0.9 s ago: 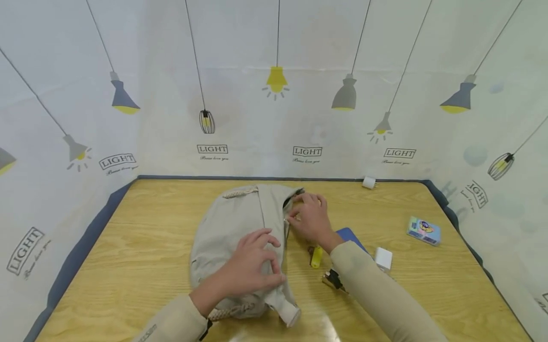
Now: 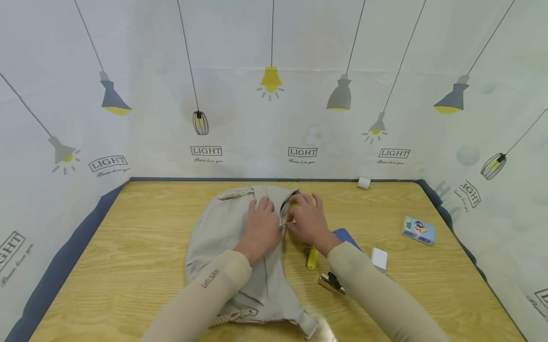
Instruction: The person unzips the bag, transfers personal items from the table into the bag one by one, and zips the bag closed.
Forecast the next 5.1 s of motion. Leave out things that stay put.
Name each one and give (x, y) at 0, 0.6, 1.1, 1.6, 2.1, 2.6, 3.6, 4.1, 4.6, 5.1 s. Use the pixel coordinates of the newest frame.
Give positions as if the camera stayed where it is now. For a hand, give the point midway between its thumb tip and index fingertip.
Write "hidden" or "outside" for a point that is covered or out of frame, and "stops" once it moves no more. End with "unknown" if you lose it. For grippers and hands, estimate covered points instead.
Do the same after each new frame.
beige fabric sling bag: (240, 255) (239, 255) (239, 255) (239, 258) (240, 259) (243, 258) (252, 262) stops
left hand: (275, 226) (270, 227) (269, 229) (274, 231) (266, 215) (236, 217) (246, 201) (250, 194) (254, 200) (251, 201)
right hand: (289, 220) (292, 206) (304, 195) (306, 194) (306, 196) (297, 208) (276, 198) (278, 202) stops

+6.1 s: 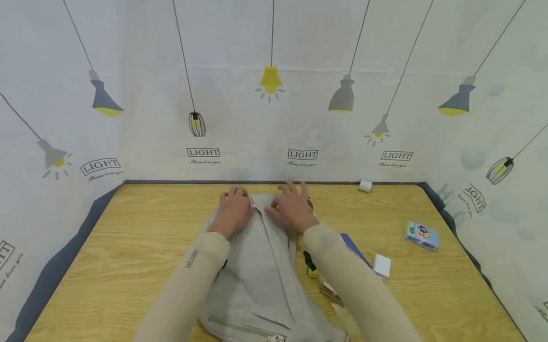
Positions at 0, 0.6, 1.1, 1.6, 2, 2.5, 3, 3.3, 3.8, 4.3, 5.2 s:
left hand: (253, 204) (250, 203) (250, 204) (252, 206) (255, 208) (253, 208) (257, 210) (257, 213) (261, 210) (266, 221) (268, 231)

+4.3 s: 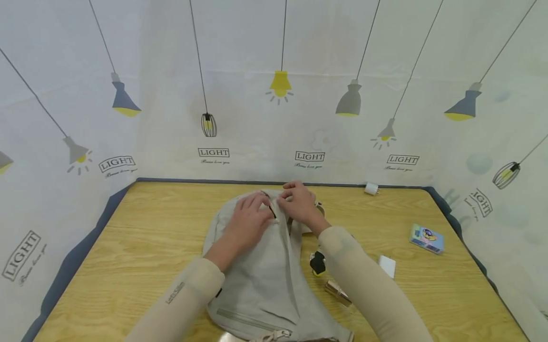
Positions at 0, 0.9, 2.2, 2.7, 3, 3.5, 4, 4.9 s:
beige fabric sling bag: (259, 265) (258, 265) (258, 260) (244, 246) stops
left hand: (273, 219) (275, 230) (266, 233) (256, 218) (257, 228) (260, 242) (264, 256) (265, 264)
right hand: (280, 198) (284, 210) (283, 220) (275, 216) (274, 216) (274, 214) stops

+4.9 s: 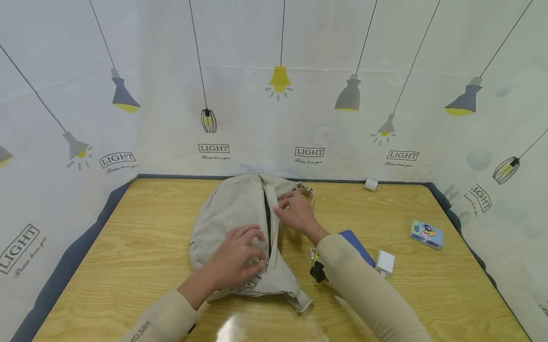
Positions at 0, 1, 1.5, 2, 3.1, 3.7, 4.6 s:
beige fabric sling bag: (245, 239) (244, 241) (245, 241) (250, 241) (270, 231) (258, 214) (253, 233)
left hand: (265, 259) (260, 206) (253, 205) (250, 196) (242, 194) (213, 186) (223, 191)
right hand: (277, 208) (278, 216) (280, 217) (271, 217) (285, 191) (296, 185) (289, 212)

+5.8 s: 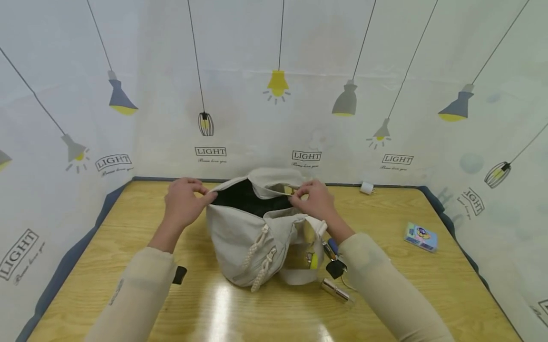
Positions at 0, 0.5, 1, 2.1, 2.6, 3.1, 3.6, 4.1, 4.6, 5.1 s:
beige fabric sling bag: (252, 230) (253, 236) (251, 236) (229, 235) stops
small metal nail clipper: (328, 250) (328, 250) (328, 250) (328, 250) (326, 246) (322, 247) (322, 225) (305, 202) (272, 194) (241, 199)
left hand: (215, 196) (225, 192) (223, 192) (202, 190) (199, 195) stops
right hand: (293, 199) (291, 209) (309, 202) (331, 232) (325, 245) (324, 246) (324, 227) (310, 205) (279, 194) (250, 198)

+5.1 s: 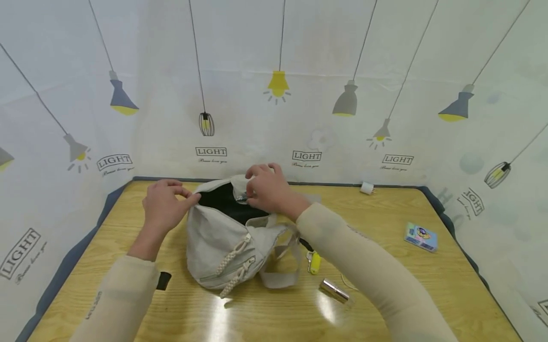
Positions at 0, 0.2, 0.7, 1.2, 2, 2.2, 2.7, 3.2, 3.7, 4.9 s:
small metal nail clipper: (242, 199) (239, 200) (233, 200) (229, 208) hidden hidden hidden hidden hidden hidden
key with yellow tag: (315, 262) (315, 262) (315, 262) (315, 262) (315, 262) (315, 262) (315, 262) (315, 262) (315, 262) (317, 237)
right hand: (251, 198) (248, 198) (243, 199) (238, 207) (242, 200) (251, 197) (286, 197) (313, 228) (317, 247) (316, 231)

